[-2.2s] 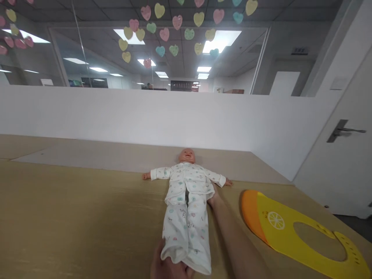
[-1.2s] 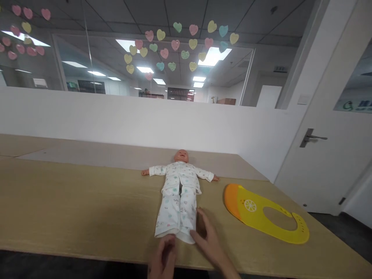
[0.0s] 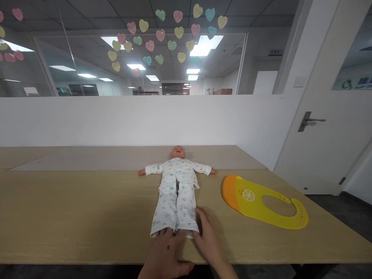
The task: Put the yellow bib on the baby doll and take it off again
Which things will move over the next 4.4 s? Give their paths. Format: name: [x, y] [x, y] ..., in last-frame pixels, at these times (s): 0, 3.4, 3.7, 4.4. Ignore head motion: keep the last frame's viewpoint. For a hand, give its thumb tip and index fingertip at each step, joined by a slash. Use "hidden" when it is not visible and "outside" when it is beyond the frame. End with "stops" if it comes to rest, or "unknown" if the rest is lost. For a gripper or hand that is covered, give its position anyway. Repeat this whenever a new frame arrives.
yellow silicone bib with orange pocket: [255, 199] [237, 180] [210, 184] [183, 169]
right hand: [198, 232]/[194, 210] [248, 163]/[244, 160] [211, 142]/[210, 141] [191, 140]/[190, 140]

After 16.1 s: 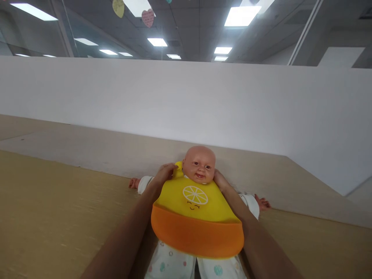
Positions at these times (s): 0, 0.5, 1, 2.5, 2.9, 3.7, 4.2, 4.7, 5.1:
yellow silicone bib with orange pocket: [196, 210] [196, 210] [195, 210] [195, 209] [196, 207] [196, 205] [195, 205] [197, 196] [194, 197]
baby doll in white pajamas: [196, 258] [197, 259] [196, 259] [195, 255] [196, 249] [193, 238] stops
left hand: [179, 168]/[176, 169] [178, 167]/[179, 160] [183, 167]/[186, 169] [179, 168]/[183, 166] [179, 170]/[183, 172] [178, 171]/[178, 175] [175, 179]/[174, 180] [172, 177]/[172, 179] [145, 197]/[156, 188]

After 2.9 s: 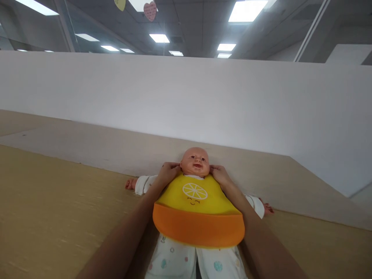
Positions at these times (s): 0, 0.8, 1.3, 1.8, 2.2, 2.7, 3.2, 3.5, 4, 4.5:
yellow silicone bib with orange pocket: [196, 206] [196, 203] [196, 204] [198, 195] [195, 196] stops
baby doll in white pajamas: [196, 248] [193, 237] stops
left hand: [180, 169]/[184, 170] [179, 169]/[179, 174] [176, 177]/[175, 178] [173, 175]/[172, 177] [145, 195]/[156, 186] [143, 205]/[153, 192] [147, 264]/[150, 239] [141, 257]/[149, 235] [147, 257]/[145, 239] [139, 258]/[147, 240]
right hand: [208, 172]/[202, 169] [210, 173]/[207, 175] [220, 191]/[217, 183] [220, 187]/[216, 180] [244, 209]/[238, 196] [243, 230]/[236, 211] outside/[228, 253] outside/[234, 248] outside/[236, 246] [233, 276]/[235, 250]

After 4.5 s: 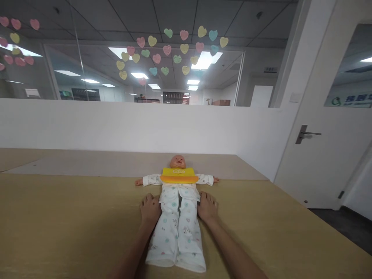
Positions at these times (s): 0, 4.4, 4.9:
left hand: [157, 204]/[158, 201] [169, 257]/[171, 250] [159, 177]/[160, 178]
right hand: [199, 203]/[201, 196] [206, 209]/[200, 199] [203, 177]/[201, 176]

